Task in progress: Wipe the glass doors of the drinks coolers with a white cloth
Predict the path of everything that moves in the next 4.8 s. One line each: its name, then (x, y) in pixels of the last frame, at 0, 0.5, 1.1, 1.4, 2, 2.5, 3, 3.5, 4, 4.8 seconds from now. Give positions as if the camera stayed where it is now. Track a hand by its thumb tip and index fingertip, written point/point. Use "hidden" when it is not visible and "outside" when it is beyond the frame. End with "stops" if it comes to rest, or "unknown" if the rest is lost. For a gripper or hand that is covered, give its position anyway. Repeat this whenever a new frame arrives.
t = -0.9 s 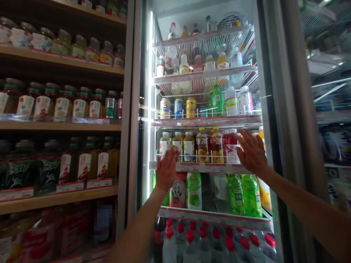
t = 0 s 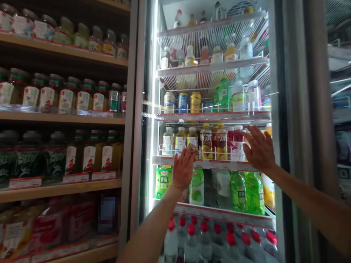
small white cloth: (193, 150) (209, 145) (177, 124) (217, 133) (220, 127) (217, 136) (216, 161) (200, 169) (189, 167) (177, 147)
left hand: (187, 163)/(190, 152) (199, 157)/(205, 146) (182, 137)/(181, 126) (210, 144)/(214, 132) (214, 139)/(218, 127) (208, 150)/(213, 138) (204, 173)/(211, 163) (190, 182)/(198, 174) (183, 179)/(188, 169) (188, 162)/(183, 149)

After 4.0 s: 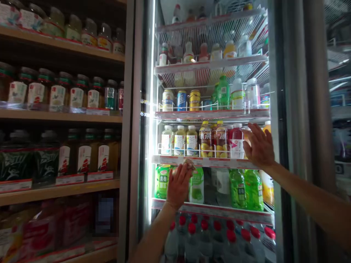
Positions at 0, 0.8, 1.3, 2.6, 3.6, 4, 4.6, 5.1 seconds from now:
small white cloth: (189, 165) (176, 145) (213, 151) (248, 118) (278, 132) (257, 135) (276, 142) (281, 147)
left hand: (183, 178)/(188, 167) (188, 160)/(183, 147) (205, 159)/(202, 145) (194, 165)/(185, 149) stops
right hand: (243, 141)/(241, 129) (242, 141)/(240, 129) (230, 154)/(223, 144) (242, 128)/(246, 114) (263, 142)/(264, 129) (250, 148)/(244, 137) (261, 155)/(262, 141) (265, 161)/(264, 147)

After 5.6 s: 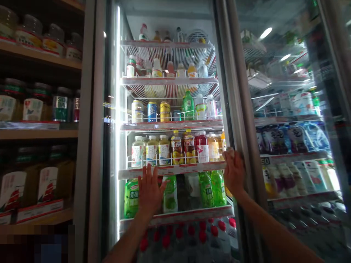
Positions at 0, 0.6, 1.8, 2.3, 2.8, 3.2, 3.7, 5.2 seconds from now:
small white cloth: (229, 153) (212, 159) (193, 197) (176, 202) (152, 206) (128, 232) (125, 253) (225, 182)
left hand: (165, 181)/(156, 167) (165, 196)/(157, 181) (161, 206)/(159, 190) (143, 227)/(144, 207) (121, 232)/(120, 213) (93, 249)/(92, 226) (78, 258)/(75, 234) (180, 200)/(176, 183)
right hand: (223, 167)/(220, 155) (208, 175)/(204, 162) (203, 208)/(191, 194) (186, 210)/(171, 202) (160, 219)/(145, 210) (134, 241)/(118, 232) outside/(116, 255) (223, 196)/(223, 182)

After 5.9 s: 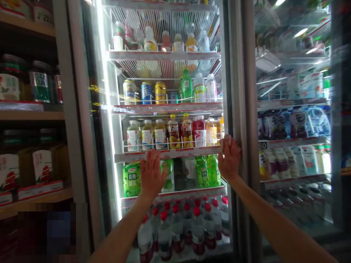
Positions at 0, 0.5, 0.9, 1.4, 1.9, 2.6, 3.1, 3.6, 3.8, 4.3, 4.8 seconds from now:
small white cloth: (226, 141) (199, 139) (215, 125) (191, 145) (191, 132) (211, 114) (187, 109) (126, 103) (93, 125) (109, 112) (159, 97)
left hand: (165, 167)/(160, 153) (156, 165)/(151, 151) (156, 165)/(150, 151) (158, 166)/(151, 151) (157, 166)/(150, 152) (143, 160)/(136, 147) (131, 160)/(123, 147) (99, 171)/(91, 158) (81, 175)/(72, 162) (101, 148)/(93, 133) (136, 138)/(132, 125)
right hand: (220, 157)/(226, 144) (198, 154)/(197, 140) (207, 141)/(211, 127) (196, 156)/(189, 144) (197, 143)/(191, 132) (204, 126)/(205, 114) (181, 126)/(179, 113) (131, 119)/(121, 106) (106, 137)/(90, 131) (122, 120)/(107, 111) (166, 107)/(156, 99)

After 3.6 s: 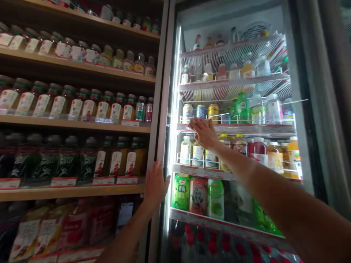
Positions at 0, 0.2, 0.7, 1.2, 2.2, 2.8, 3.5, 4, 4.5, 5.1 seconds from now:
small white cloth: (193, 122) (169, 138) (180, 129) (222, 118) (300, 119) (271, 118) (269, 162) (267, 181) (257, 176) (242, 177)
left hand: (167, 176)/(163, 163) (158, 176)/(153, 164) (173, 157)/(169, 144) (199, 153)/(195, 140) (207, 154)/(198, 141) (207, 155)/(198, 140) (207, 166)/(199, 150) (208, 168)/(199, 152) (207, 184)/(200, 168) (211, 213)/(208, 193)
right hand: (195, 135)/(189, 125) (175, 148)/(166, 142) (188, 135)/(179, 128) (229, 126)/(219, 119) (297, 133)/(294, 120) (269, 132)/(264, 121) (282, 168)/(266, 157) (282, 191)/(264, 178) (267, 193)/(251, 178) (252, 202)/(238, 187)

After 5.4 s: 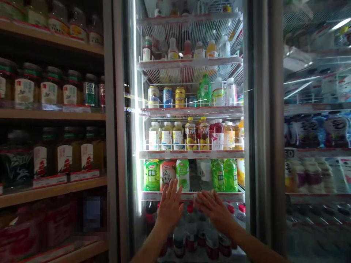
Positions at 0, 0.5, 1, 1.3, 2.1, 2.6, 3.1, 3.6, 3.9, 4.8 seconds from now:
small white cloth: (199, 198) (216, 180) (240, 175) (212, 198) (178, 179) (147, 193) (140, 194) (178, 177) (192, 188) (232, 184)
left hand: (180, 200)/(182, 184) (190, 201)/(193, 186) (196, 200)/(198, 185) (190, 205)/(190, 189) (155, 197)/(155, 182) (129, 196)/(127, 181) (120, 196)/(116, 181) (145, 184)/(143, 169) (167, 177)/(166, 163) (189, 183)/(191, 168)
right hand: (209, 204)/(194, 198) (225, 191)/(214, 180) (244, 188)/(238, 174) (223, 202)/(210, 192) (184, 189)/(173, 182) (151, 195)/(140, 190) (146, 198)/(135, 193) (186, 184)/(173, 178) (200, 189)/(186, 184) (242, 190)/(228, 179)

